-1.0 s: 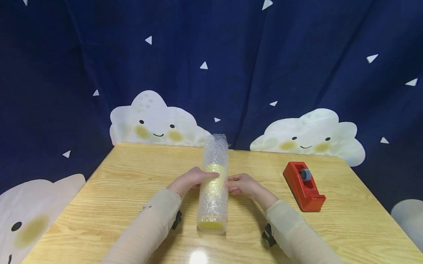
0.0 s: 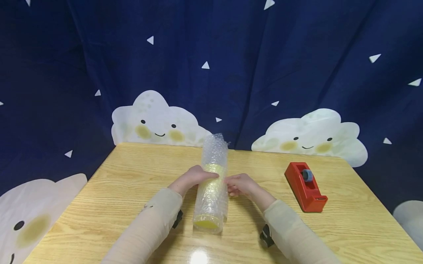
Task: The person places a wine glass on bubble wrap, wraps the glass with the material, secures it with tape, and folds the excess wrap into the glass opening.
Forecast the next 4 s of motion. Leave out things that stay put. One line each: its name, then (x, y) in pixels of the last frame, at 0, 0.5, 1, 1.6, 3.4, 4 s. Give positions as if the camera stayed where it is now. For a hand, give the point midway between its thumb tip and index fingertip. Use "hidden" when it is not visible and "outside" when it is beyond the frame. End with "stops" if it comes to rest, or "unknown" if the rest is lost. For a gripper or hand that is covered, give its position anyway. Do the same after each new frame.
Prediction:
yellow glass in bubble wrap: (212, 187) (210, 187) (212, 188) (214, 188) (220, 189) (220, 189)
right hand: (225, 181) (224, 181) (225, 182) (227, 184) (326, 186) (318, 193)

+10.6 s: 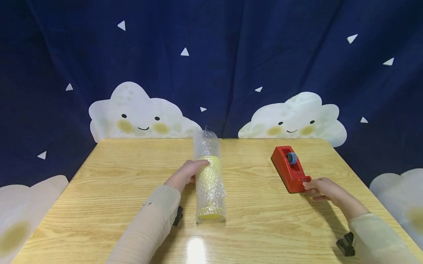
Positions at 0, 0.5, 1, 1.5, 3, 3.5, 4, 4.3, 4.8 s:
right hand: (306, 187) (310, 193) (298, 193) (247, 163) (214, 157) (214, 158) (218, 158) (216, 158) (219, 161)

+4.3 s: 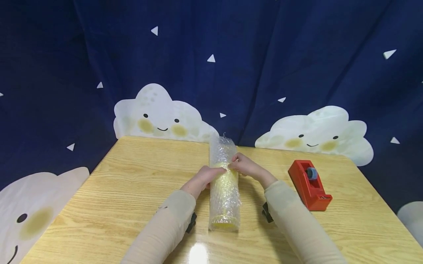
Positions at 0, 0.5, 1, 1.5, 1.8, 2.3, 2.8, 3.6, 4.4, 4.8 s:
yellow glass in bubble wrap: (224, 186) (225, 187) (224, 186) (224, 186) (224, 186) (230, 176) (234, 172) (238, 157) stops
left hand: (222, 171) (220, 170) (221, 171) (222, 172) (225, 173) (226, 160) (229, 156) (231, 154) (231, 159) (224, 150)
right hand: (233, 165) (236, 168) (239, 168) (232, 174) (232, 173) (240, 163) (243, 159) (243, 158) (242, 162) (242, 163)

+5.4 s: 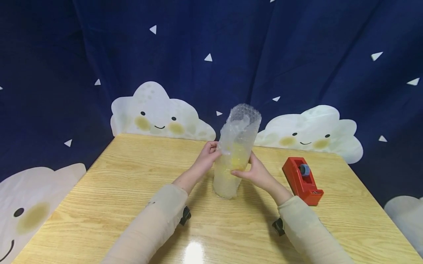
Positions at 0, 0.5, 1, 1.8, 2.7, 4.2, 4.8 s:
yellow glass in bubble wrap: (233, 158) (231, 162) (231, 164) (230, 167) stops
right hand: (237, 161) (242, 152) (239, 151) (239, 153) (243, 152) (239, 151) (239, 147)

